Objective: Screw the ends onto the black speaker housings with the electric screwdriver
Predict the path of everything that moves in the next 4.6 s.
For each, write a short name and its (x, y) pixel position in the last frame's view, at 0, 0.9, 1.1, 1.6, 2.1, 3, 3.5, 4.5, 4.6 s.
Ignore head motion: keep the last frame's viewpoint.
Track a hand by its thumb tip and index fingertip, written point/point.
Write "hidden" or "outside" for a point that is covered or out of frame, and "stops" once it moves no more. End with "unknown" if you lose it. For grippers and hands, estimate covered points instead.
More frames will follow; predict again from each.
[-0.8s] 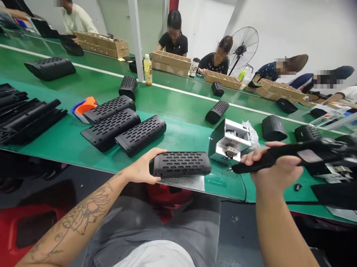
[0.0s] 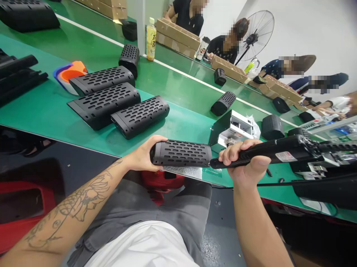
black electric screwdriver: (265, 153) (273, 136) (275, 139) (249, 153) (239, 151) (274, 139) (248, 158) (203, 151) (206, 154)
black perforated speaker housing: (181, 154) (184, 155) (184, 155) (185, 154) (185, 155) (189, 154) (187, 155) (183, 154) (183, 155)
left hand: (161, 165)/(167, 140) (164, 167)/(167, 136) (165, 168)/(167, 135) (166, 168)/(168, 136) (167, 169)/(169, 137) (170, 169)/(173, 140) (172, 170)/(175, 140) (174, 171)/(174, 141) (175, 173)/(172, 143)
right hand: (265, 160)/(243, 150) (279, 123)/(265, 130) (287, 129)/(268, 133) (250, 161)/(228, 144) (222, 157)/(213, 149) (275, 128)/(264, 134) (253, 173)/(218, 147) (176, 164)/(181, 153) (191, 166)/(190, 153)

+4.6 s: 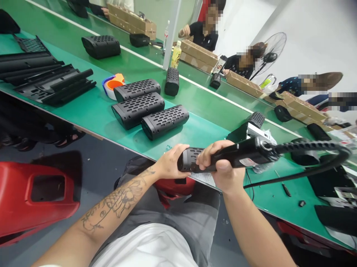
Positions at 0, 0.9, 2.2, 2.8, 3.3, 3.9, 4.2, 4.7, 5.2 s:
black electric screwdriver: (234, 156) (304, 164) (300, 160) (315, 160) (272, 157) (261, 156) (263, 156) (291, 152) (291, 157)
black perforated speaker housing: (197, 160) (202, 158) (203, 159) (205, 161) (202, 161) (201, 161) (201, 160) (208, 162) (203, 161)
left hand: (190, 177)/(190, 148) (201, 173)/(213, 151) (203, 173)/(214, 152) (206, 154)/(200, 147) (207, 156)/(200, 150) (207, 155)/(201, 151) (207, 155)/(200, 151) (209, 156)/(203, 151) (203, 158)/(206, 151)
right hand: (224, 163)/(217, 155) (305, 153)/(293, 154) (287, 148)/(278, 149) (297, 148)/(293, 151) (248, 152)/(243, 151) (237, 157)/(235, 156) (246, 154)/(241, 154) (282, 140)/(282, 146) (273, 154)/(261, 148)

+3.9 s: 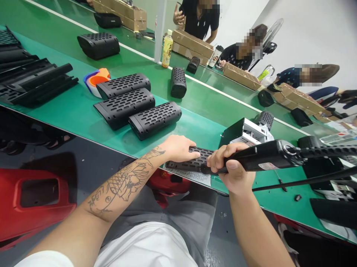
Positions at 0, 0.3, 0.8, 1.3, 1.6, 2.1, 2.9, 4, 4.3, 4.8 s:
black electric screwdriver: (254, 159) (256, 158) (287, 149) (287, 163) (230, 149) (228, 157) (285, 144) (339, 179) outside (319, 196)
black perforated speaker housing: (193, 161) (194, 161) (203, 162) (195, 161) (187, 162) (185, 162) (207, 132) (228, 107) stops
black perforated speaker housing: (178, 82) (178, 82) (178, 82) (178, 82) (178, 82) (178, 82) (178, 82) (214, 79) (232, 138) (212, 173)
left hand: (200, 154)/(194, 149) (200, 154)/(194, 150) (202, 155)/(197, 149) (196, 158)/(199, 150) (195, 161)/(195, 160) (196, 161)/(197, 159) (191, 151)/(191, 129) (209, 92)/(200, 83) (181, 153)/(186, 125) (170, 170)/(181, 145)
right hand: (227, 160)/(226, 157) (236, 157)/(232, 155) (278, 136)/(278, 142) (266, 161)/(254, 150) (204, 147)/(208, 146) (193, 161)/(199, 157) (274, 132)/(277, 138) (310, 166)/(312, 166) outside (286, 180)/(284, 177)

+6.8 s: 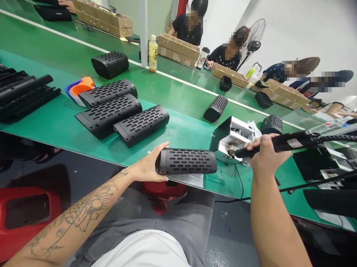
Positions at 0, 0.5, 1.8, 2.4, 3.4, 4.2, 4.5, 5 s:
black electric screwdriver: (273, 145) (274, 175) (276, 138) (276, 163) (197, 157) (269, 141) (298, 159) (258, 168)
black perforated speaker housing: (187, 162) (186, 162) (186, 162) (186, 163) (174, 163) (189, 171) (186, 162) (183, 161)
left hand: (165, 179)/(168, 143) (168, 178)/(169, 143) (167, 176)/(169, 147) (168, 177)/(170, 147) (171, 178)/(171, 146) (179, 182)/(208, 177) (184, 175)/(187, 153) (184, 175)/(184, 151)
right hand: (260, 131)/(261, 140) (261, 176)/(251, 161) (263, 125)/(261, 132) (266, 158)/(255, 149) (164, 170)/(176, 161) (258, 128)/(256, 136) (289, 144)/(280, 151) (241, 162)/(239, 160)

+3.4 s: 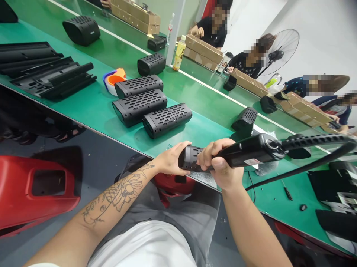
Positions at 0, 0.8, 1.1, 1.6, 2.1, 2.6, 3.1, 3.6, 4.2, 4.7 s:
black electric screwdriver: (243, 154) (297, 153) (333, 173) (296, 174) (289, 172) (312, 155) (323, 166) (274, 159) (266, 162) (297, 153)
black perforated speaker housing: (199, 159) (211, 169) (208, 161) (205, 159) (205, 158) (207, 159) (208, 160) (203, 160) (201, 160) (208, 161)
left hand: (188, 174)/(192, 144) (197, 179)/(228, 178) (201, 173)/(205, 152) (201, 173)/(203, 151) (203, 173)/(203, 152) (209, 175)/(204, 153) (210, 152)/(196, 152) stops
right hand: (212, 160)/(213, 156) (287, 139)/(282, 146) (327, 157)/(314, 163) (279, 166)/(272, 165) (261, 166)/(262, 167) (299, 141)/(296, 147) (303, 150)/(299, 158) (242, 149)/(245, 152) (228, 160)/(233, 165) (292, 137)/(289, 146)

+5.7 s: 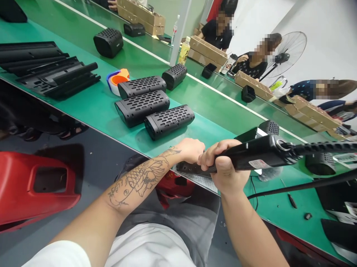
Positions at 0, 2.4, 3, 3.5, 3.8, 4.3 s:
black electric screwdriver: (245, 156) (329, 212) outside (310, 196) (302, 193) (316, 156)
black perforated speaker housing: (174, 76) (226, 102) (207, 169) (207, 168) (207, 168) (212, 168)
right hand: (217, 158)/(217, 154) (328, 208)/(321, 205) outside/(333, 214) (277, 187)/(275, 187) (269, 187)/(269, 188) (298, 142)/(299, 151)

